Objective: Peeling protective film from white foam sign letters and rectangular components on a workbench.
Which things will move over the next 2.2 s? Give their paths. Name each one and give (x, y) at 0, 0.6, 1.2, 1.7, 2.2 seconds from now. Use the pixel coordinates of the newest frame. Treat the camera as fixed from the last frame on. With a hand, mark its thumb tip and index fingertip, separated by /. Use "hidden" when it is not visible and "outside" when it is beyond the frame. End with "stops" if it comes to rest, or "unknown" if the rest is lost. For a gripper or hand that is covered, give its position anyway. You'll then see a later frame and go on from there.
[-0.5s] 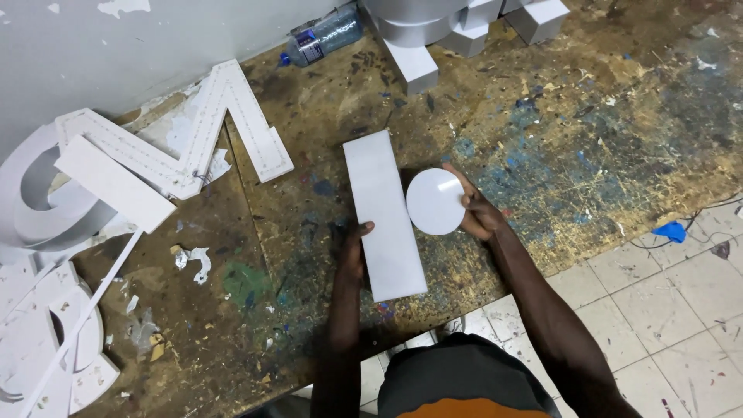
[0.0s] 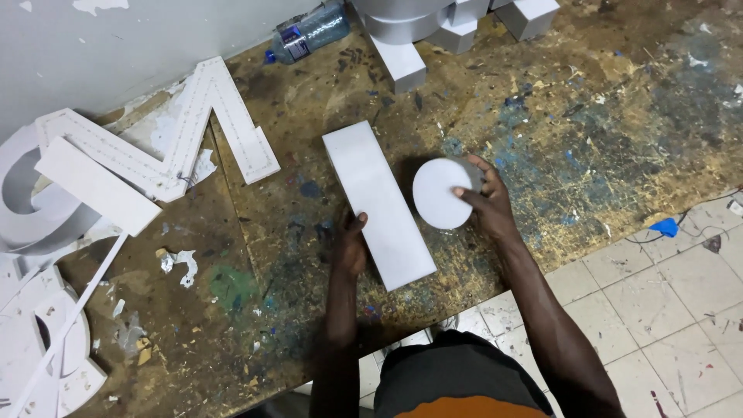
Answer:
white rectangular block: (378, 206) (436, 203) (475, 175) stops
white round block: (445, 193) (463, 181) (496, 156) (478, 153) (478, 147)
left hand: (369, 203)/(359, 192) (436, 202)/(418, 182) (474, 168)/(464, 155) (447, 167)/(444, 175) (450, 174)/(442, 163)
right hand: (456, 189)/(469, 156) (483, 194)/(477, 160) (519, 163)/(504, 138) (486, 154)/(488, 143) (492, 148)/(499, 129)

